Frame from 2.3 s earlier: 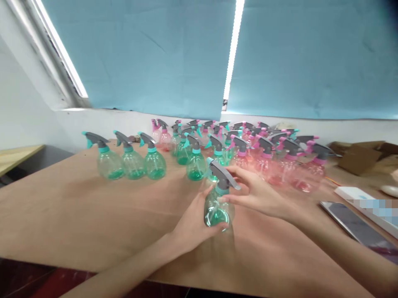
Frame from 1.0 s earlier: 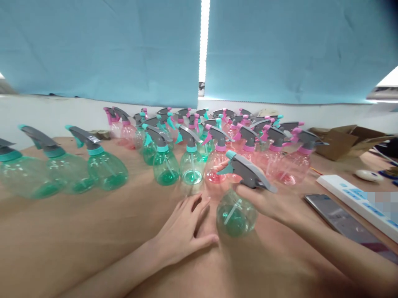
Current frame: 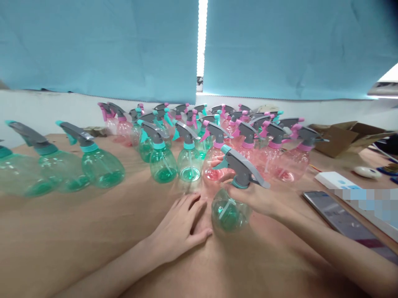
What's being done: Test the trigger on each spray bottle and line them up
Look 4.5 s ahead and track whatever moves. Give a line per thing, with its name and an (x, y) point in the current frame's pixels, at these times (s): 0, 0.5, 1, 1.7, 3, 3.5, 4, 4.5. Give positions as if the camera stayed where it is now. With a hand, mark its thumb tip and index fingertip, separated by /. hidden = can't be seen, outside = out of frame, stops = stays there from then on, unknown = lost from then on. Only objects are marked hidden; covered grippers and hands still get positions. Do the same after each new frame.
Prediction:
right hand: (226, 185)/(215, 180) (228, 184)/(220, 174) (231, 185)/(226, 181) (231, 191)/(214, 170) (227, 189)/(218, 173) (228, 191)/(220, 179) (228, 193)/(214, 172) (232, 189)/(228, 180)

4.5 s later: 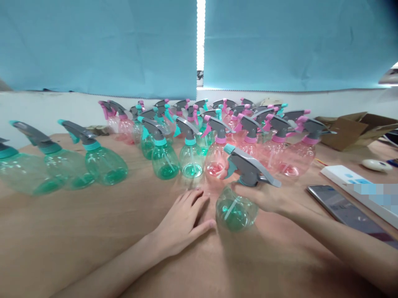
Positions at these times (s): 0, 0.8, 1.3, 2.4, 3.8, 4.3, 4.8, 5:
right hand: (235, 184)/(230, 175) (233, 183)/(230, 184) (233, 184)/(221, 180) (234, 185)/(213, 168) (235, 187)/(215, 168) (232, 184)/(228, 183) (232, 184)/(228, 183) (235, 183)/(234, 182)

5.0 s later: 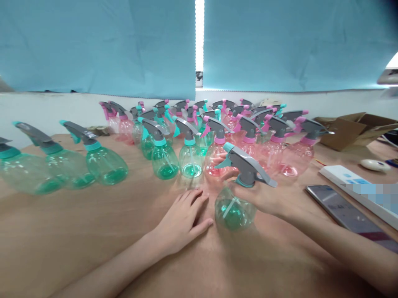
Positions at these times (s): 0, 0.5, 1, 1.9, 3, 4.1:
green spray bottle with grey and teal trigger: (238, 197) (238, 198) (237, 197) (236, 199) (181, 210) (133, 166)
left hand: (212, 221)/(211, 197) (211, 221)/(210, 197) (211, 222)/(209, 197) (212, 221)/(212, 198) (180, 243)/(173, 202) (137, 177)/(120, 163)
right hand: (233, 182)/(232, 182) (231, 184)/(218, 169) (232, 183)/(212, 163) (230, 187)/(217, 170) (165, 192)/(157, 170) (142, 137)/(157, 127)

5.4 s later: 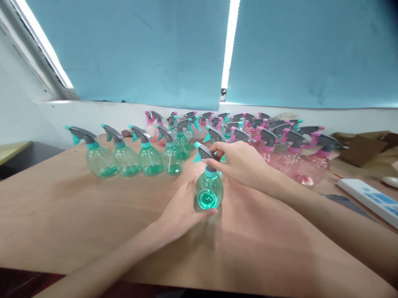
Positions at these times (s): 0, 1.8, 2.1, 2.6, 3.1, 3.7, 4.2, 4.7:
green spray bottle with grey and teal trigger: (210, 182) hidden (257, 190) stops

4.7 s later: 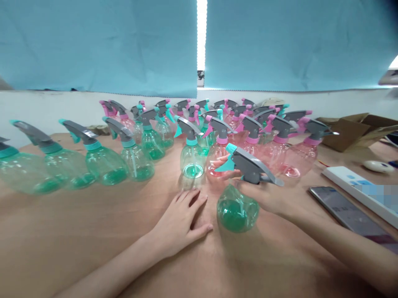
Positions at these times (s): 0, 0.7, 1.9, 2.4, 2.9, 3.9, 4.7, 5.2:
right hand: (234, 182)/(221, 177) (229, 181)/(225, 182) (234, 184)/(231, 185) (239, 188)/(238, 191) (233, 184)/(227, 185) stops

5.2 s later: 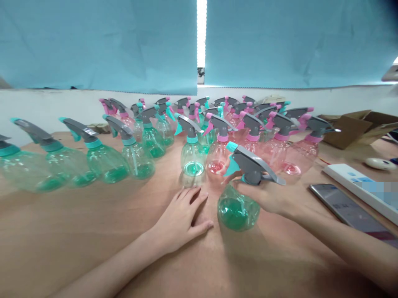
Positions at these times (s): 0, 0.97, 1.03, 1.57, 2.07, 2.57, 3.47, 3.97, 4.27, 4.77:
green spray bottle with grey and teal trigger: (241, 197) (240, 196) (240, 196) (241, 196) (241, 197) (241, 197) (241, 198) (231, 199) (199, 208) (154, 178)
left hand: (212, 224)/(209, 196) (212, 223)/(209, 196) (212, 223)/(209, 196) (211, 224)/(209, 197) (212, 223)/(209, 197) (212, 223)/(210, 196) (213, 221)/(210, 195) (222, 237)/(216, 195) (211, 224)/(196, 184) (160, 184)/(151, 165)
right hand: (237, 182)/(228, 182) (235, 182)/(232, 181) (234, 182)/(231, 182) (234, 181)/(230, 180) (235, 182)/(231, 183) (234, 178)/(229, 180) (232, 182)/(220, 181) (220, 184)/(210, 178) (179, 191)/(171, 174) (161, 164)/(165, 147)

